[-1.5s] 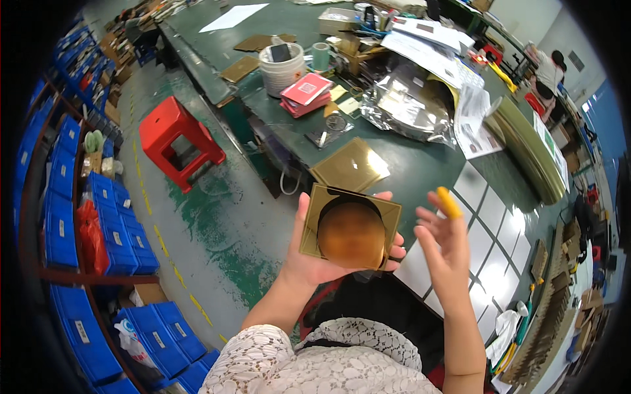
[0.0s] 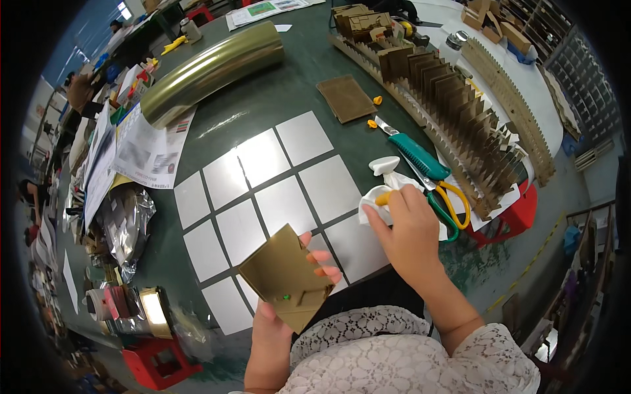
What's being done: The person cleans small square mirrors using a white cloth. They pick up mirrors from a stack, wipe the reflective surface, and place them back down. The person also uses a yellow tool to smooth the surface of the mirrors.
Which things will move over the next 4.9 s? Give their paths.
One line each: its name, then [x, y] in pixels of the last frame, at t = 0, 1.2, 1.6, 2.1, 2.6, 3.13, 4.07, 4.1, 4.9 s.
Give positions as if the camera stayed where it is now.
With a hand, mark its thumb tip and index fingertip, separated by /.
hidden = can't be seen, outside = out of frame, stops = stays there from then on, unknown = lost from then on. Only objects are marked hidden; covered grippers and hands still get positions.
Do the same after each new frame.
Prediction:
square gold mirror: [286, 277] [299, 283] [312, 281] [323, 286] [321, 290] stops
loose white cloth: [378, 204] [430, 240] [446, 250] [372, 269] [367, 274] [361, 266] [355, 268] [355, 269] [384, 216]
left hand: [258, 305]/[304, 235] [248, 293]/[329, 250] [244, 278]/[334, 247] [275, 283]/[336, 255] [279, 286]/[335, 255] [279, 288]/[331, 261] [273, 283]/[333, 260] [273, 284]/[332, 261] [266, 282]/[332, 250]
right hand: [373, 211]/[392, 209] [443, 237]/[437, 226] [480, 231]/[462, 220] [381, 298]/[373, 286] [367, 307]/[386, 300] [363, 303]/[382, 295] [367, 304]/[368, 293] [365, 303]/[367, 291] [393, 238]/[386, 219]

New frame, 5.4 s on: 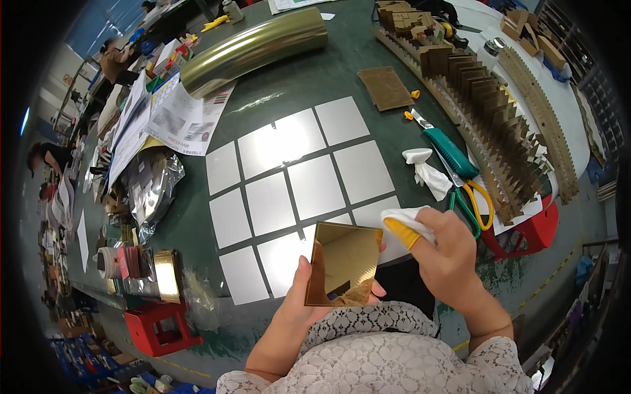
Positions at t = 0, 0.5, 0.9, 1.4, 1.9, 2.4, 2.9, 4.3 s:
square gold mirror: [343, 264] [347, 271] [334, 261] [330, 256] [331, 262] [327, 261] [321, 252] [332, 216]
loose white cloth: [407, 220] [361, 223] [378, 222] [389, 246] [388, 220] [402, 226] [425, 200] [416, 181]
wadded white cloth pad: [426, 171] [426, 171] [426, 171] [426, 171] [426, 171] [426, 171] [426, 171] [495, 50]
left hand: [295, 250]/[361, 233] [304, 252]/[370, 247] [286, 248]/[355, 240] [277, 242]/[348, 226] [279, 248]/[349, 236] [272, 246]/[345, 227] [271, 241]/[338, 220] [286, 203]/[344, 199]
right hand: [412, 247]/[410, 232] [373, 258]/[369, 247] [397, 252]/[378, 236] [400, 272]/[391, 261] [402, 246]/[392, 233] [409, 253]/[405, 239] [432, 209]/[437, 197] [499, 41]/[510, 52]

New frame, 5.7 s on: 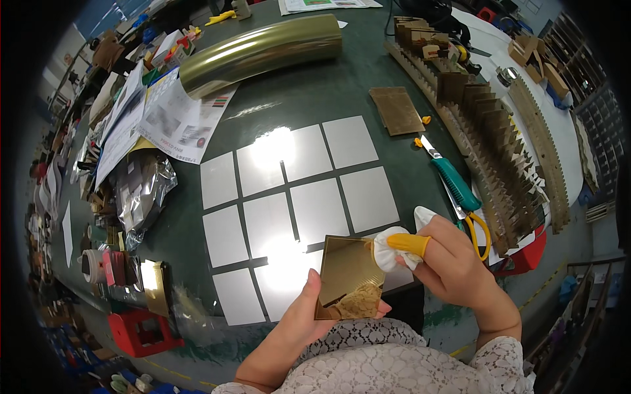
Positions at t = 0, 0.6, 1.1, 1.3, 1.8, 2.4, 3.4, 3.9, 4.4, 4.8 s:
wadded white cloth pad: [392, 249] [406, 254] [371, 265] [380, 264] [403, 267] [387, 277] [385, 287] [415, 273] [417, 267] [403, 276]
left hand: [307, 263]/[365, 261] [306, 259]/[362, 250] [311, 263]/[363, 254] [308, 263]/[362, 254] [303, 259]/[357, 250] [309, 261]/[358, 252] [303, 261]/[358, 252] [293, 259]/[348, 243] [295, 260]/[349, 246] [302, 259]/[355, 248]
right hand: [406, 260]/[416, 253] [419, 267]/[426, 255] [390, 278]/[396, 265] [400, 275]/[406, 264] [417, 275]/[423, 265] [401, 285]/[407, 275] [401, 297]/[399, 285] [426, 277]/[430, 266] [428, 271]/[430, 257] [415, 282]/[417, 267]

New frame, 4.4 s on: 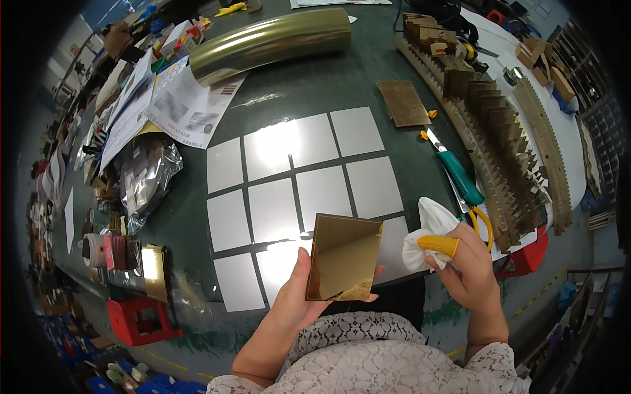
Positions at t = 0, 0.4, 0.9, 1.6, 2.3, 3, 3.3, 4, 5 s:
square gold mirror: [344, 258] [349, 257] [357, 261] [350, 259] [347, 258] [351, 267] [354, 269] [348, 267] [330, 259]
wadded white cloth pad: [422, 250] [409, 258] [371, 271] [403, 268] [413, 260] [403, 250] [416, 217] [434, 171] [436, 181]
left hand: [298, 244]/[352, 233] [305, 243]/[359, 235] [317, 245]/[365, 243] [306, 242]/[361, 239] [301, 244]/[359, 238] [308, 249]/[364, 245] [310, 252]/[365, 247] [303, 249]/[360, 242] [282, 241]/[349, 234]
right hand: [431, 260]/[433, 245] [418, 271]/[421, 255] [387, 286]/[387, 272] [412, 280]/[412, 265] [422, 272]/[429, 262] [418, 262]/[425, 255] [430, 226]/[440, 221] [439, 187]/[450, 183] [443, 214]/[445, 199]

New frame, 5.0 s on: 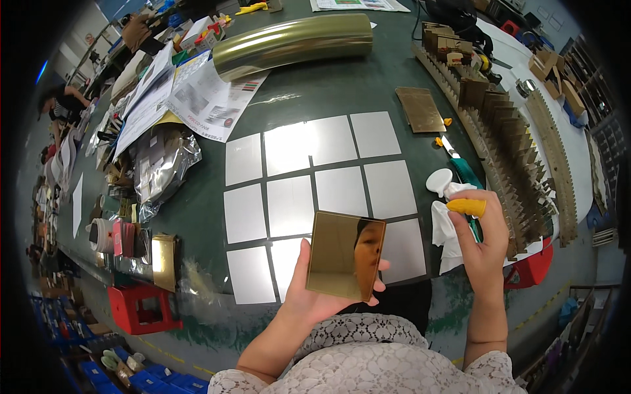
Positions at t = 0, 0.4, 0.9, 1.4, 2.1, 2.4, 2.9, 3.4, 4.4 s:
square gold mirror: [345, 256] [353, 259] [361, 262] [367, 264] [383, 281] [386, 288] [379, 290] [371, 285] [357, 260]
loose white cloth: [447, 236] [447, 236] [448, 232] [447, 213] [429, 241] [420, 245] [415, 251] [424, 260] [444, 243]
left hand: [298, 236]/[365, 232] [304, 237]/[371, 236] [315, 240]/[378, 243] [326, 242]/[384, 245] [354, 259]/[401, 269] [359, 259]/[406, 270] [353, 258]/[400, 272] [342, 253]/[393, 267] [315, 235]/[376, 237]
right hand: [456, 216]/[458, 203] [444, 222]/[450, 216] [450, 221]/[461, 211] [454, 224]/[454, 220] [434, 260]/[435, 249] [427, 268]/[425, 259] [423, 279]/[416, 269] [431, 286]/[434, 280] [448, 261]/[442, 249]

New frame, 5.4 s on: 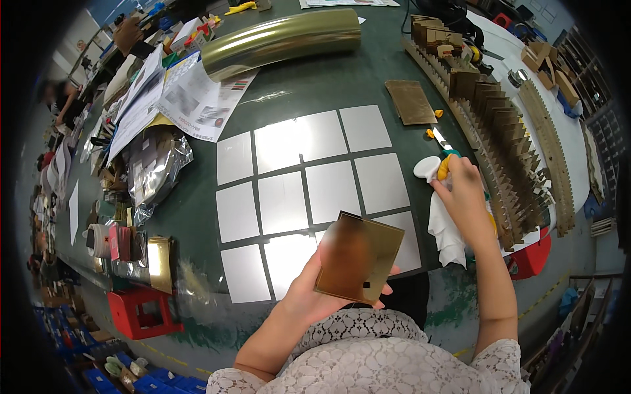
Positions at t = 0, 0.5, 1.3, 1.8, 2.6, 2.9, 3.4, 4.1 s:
square gold mirror: [359, 258] [365, 263] [374, 277] [372, 276] [352, 256] [345, 252] [339, 247] [338, 237]
loose white cloth: [446, 231] [446, 231] [446, 231] [446, 231] [446, 231] [446, 231] [446, 231] [427, 231]
wadded white cloth pad: [431, 169] [407, 237] [392, 246] [404, 254] [431, 249] [441, 203] [443, 177] [439, 200]
left hand: [319, 235]/[377, 238] [336, 238]/[387, 247] [352, 249]/[393, 260] [351, 249]/[392, 258] [316, 234]/[371, 237] [306, 232]/[362, 229] [299, 226]/[355, 222] [293, 224]/[345, 208]
right hand: [437, 180]/[450, 173] [420, 252]/[417, 232] [411, 260]/[409, 247] [420, 269]/[416, 254] [445, 259]/[443, 246] [452, 215]/[461, 208] [451, 184]/[458, 176] [426, 240]/[433, 224]

